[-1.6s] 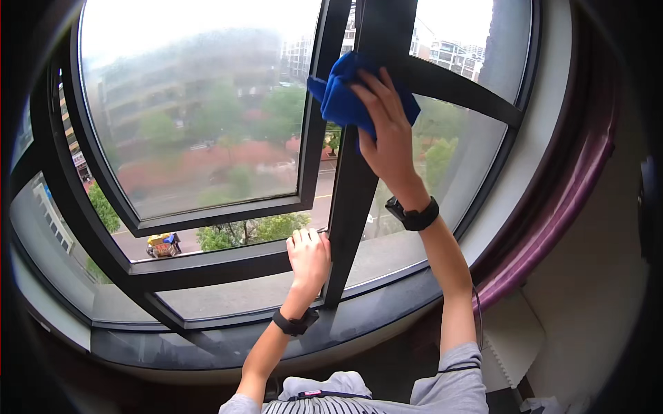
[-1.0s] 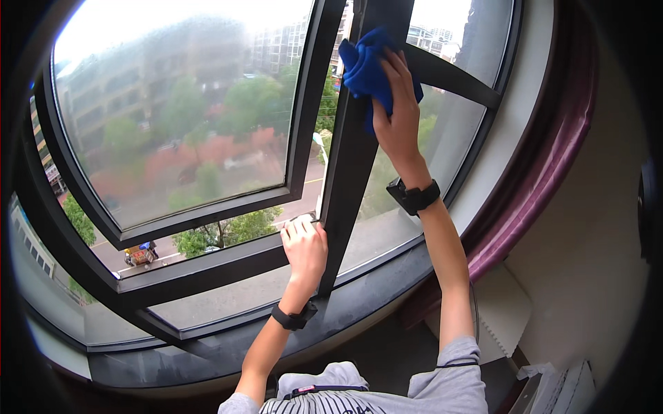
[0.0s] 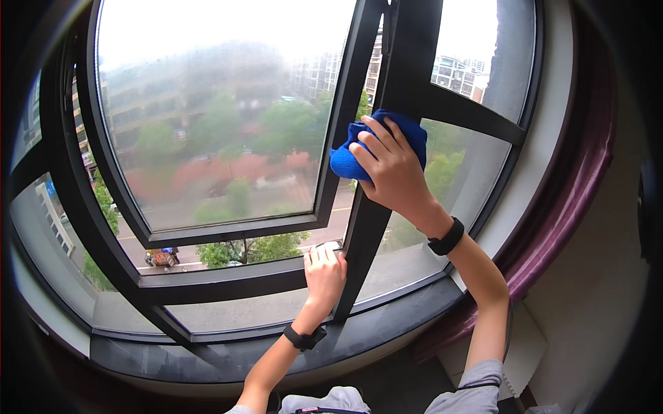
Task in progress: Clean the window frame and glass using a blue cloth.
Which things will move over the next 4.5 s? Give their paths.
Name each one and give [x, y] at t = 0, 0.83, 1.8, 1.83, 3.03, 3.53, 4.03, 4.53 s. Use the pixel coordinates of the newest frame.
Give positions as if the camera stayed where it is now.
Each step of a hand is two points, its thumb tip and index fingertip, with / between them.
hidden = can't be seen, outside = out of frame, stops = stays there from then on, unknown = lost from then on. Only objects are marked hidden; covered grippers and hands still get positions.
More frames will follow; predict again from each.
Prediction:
blue cloth: [378, 145] [364, 238] [355, 281] [354, 283] [311, 324] [320, 328] [311, 329] [286, 335]
left hand: [342, 256]/[330, 254] [332, 261]/[324, 251] [276, 288]/[277, 270] [276, 287]/[276, 270] [269, 286]/[268, 269] [269, 286]/[268, 268] [272, 289]/[268, 270] [274, 288]/[274, 269]
right hand: [365, 167]/[357, 144] [362, 250]/[349, 238] [342, 286]/[370, 277] [342, 287]/[370, 278] [302, 335]/[320, 318] [314, 333]/[318, 320] [313, 337]/[311, 320] [295, 344]/[288, 325]

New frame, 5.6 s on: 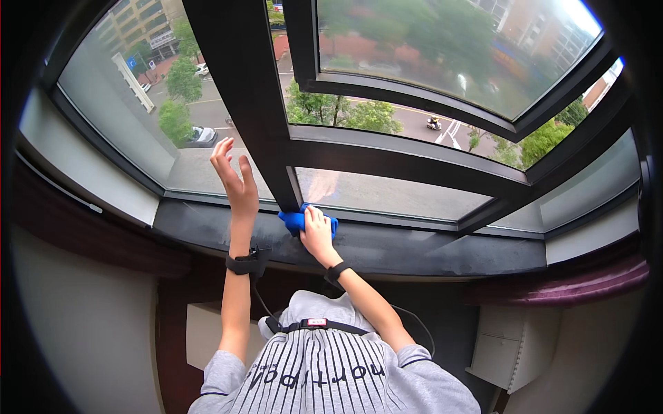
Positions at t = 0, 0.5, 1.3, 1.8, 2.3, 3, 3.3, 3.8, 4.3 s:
blue cloth: [307, 221] [295, 195] [285, 191] [287, 180] [316, 197] [332, 185] [358, 186] [351, 184] [344, 193]
left hand: [240, 155]/[229, 139] [249, 164]/[253, 149] [233, 189]/[235, 177] [221, 209]/[229, 204] [245, 207]/[250, 201] [303, 154]/[309, 124] [321, 159]/[326, 132] [326, 167]/[328, 141] [325, 163]/[326, 140]
right hand: [302, 230]/[306, 209] [298, 196]/[300, 176] [280, 205]/[275, 181] [283, 198]/[265, 178] [317, 212]/[301, 196] [301, 185]/[318, 163] [351, 194]/[352, 174] [337, 183]/[370, 177] [342, 200]/[343, 174]

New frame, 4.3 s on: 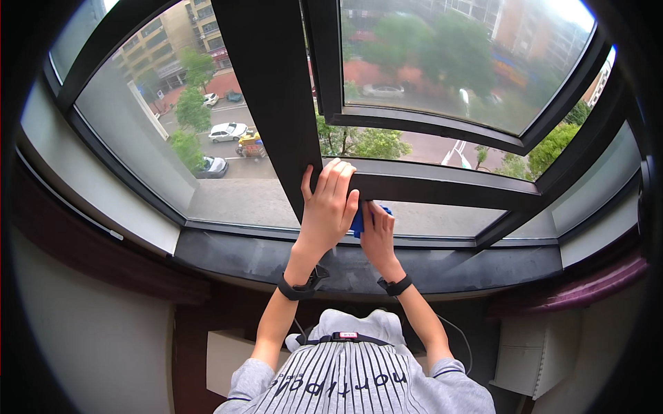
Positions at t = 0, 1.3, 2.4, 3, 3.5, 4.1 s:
blue cloth: [368, 219] [450, 218] [469, 229] [472, 236] [355, 230] [405, 246]
left hand: [353, 192]/[352, 170] [407, 226]/[414, 195] [379, 238]/[385, 211] [351, 244]/[363, 222] [328, 245]/[334, 227] [346, 256]/[348, 248]
right hand: [365, 226]/[366, 201] [446, 217]/[467, 213] [462, 230]/[479, 227] [467, 235]/[482, 231] [348, 235]/[366, 226] [410, 252]/[406, 238]

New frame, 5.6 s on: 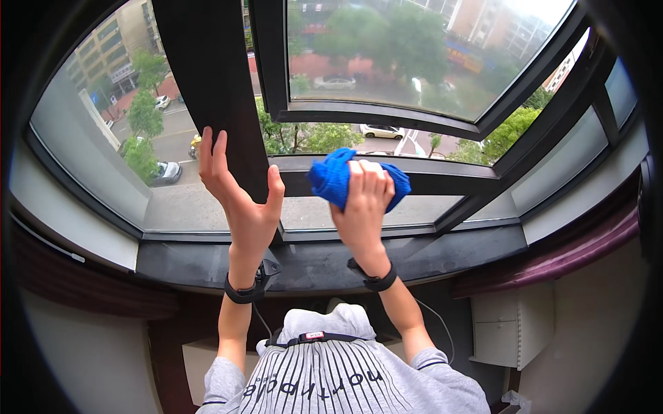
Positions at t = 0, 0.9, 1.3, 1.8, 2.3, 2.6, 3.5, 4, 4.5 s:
blue cloth: [357, 181] [390, 179] [372, 178] [346, 180] [463, 182] [460, 182] [292, 186] [365, 184] [460, 186]
left hand: [273, 170]/[231, 137] [379, 215]/[390, 181] [372, 207]/[370, 179] [351, 203]/[346, 169] [468, 198]/[472, 175] [460, 200]/[464, 175] [292, 206]/[289, 175] [371, 201]/[365, 177] [465, 199]/[466, 178]
right hand: [334, 194]/[352, 162] [384, 195]/[390, 163] [369, 193]/[368, 168] [347, 196]/[344, 166] [465, 193]/[469, 174] [454, 192]/[461, 172] [289, 194]/[290, 172] [366, 200]/[364, 173] [461, 195]/[464, 175]

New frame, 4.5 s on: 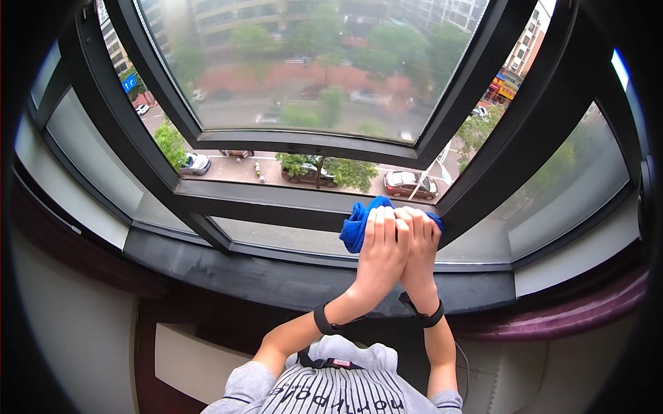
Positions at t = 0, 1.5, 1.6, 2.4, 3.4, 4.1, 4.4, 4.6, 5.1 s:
blue cloth: [387, 225] [353, 221] [362, 221] [306, 199] [214, 187] [255, 192] [208, 189] [248, 193] [211, 188]
left hand: [395, 241]/[394, 216] [357, 238]/[353, 214] [366, 239]/[362, 215] [158, 173]/[125, 169] [188, 180]/[132, 169] [190, 183]/[134, 170] [194, 180]/[138, 165] stops
right hand: [389, 235]/[394, 212] [351, 235]/[355, 209] [359, 236]/[364, 210] [293, 216]/[303, 178] [200, 199]/[210, 188] [241, 199]/[250, 187] [197, 199]/[196, 182] [237, 196]/[243, 187] [197, 203]/[201, 183]

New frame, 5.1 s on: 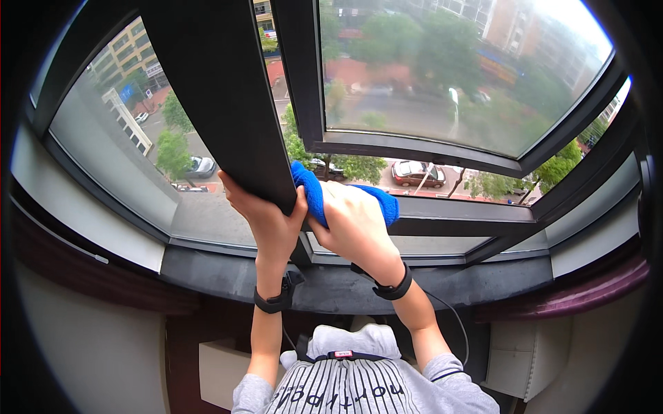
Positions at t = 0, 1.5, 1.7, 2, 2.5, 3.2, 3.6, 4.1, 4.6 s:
blue cloth: [338, 199] [509, 212] [486, 209] [503, 211] [492, 212] [473, 213] [509, 210] [400, 216] [345, 218]
left hand: [303, 188]/[219, 173] [300, 205]/[239, 196] [433, 227]/[431, 190] [442, 229]/[442, 192] [447, 228]/[444, 193] [446, 230]/[444, 197] [450, 231]/[448, 199] [242, 143]/[175, 117] [277, 121]/[170, 89]
right hand: [318, 218]/[321, 194] [499, 215]/[502, 203] [476, 214]/[483, 203] [493, 215]/[497, 204] [484, 222]/[493, 203] [464, 231]/[481, 203] [501, 221]/[513, 207] [384, 236]/[403, 205] [344, 240]/[350, 204]

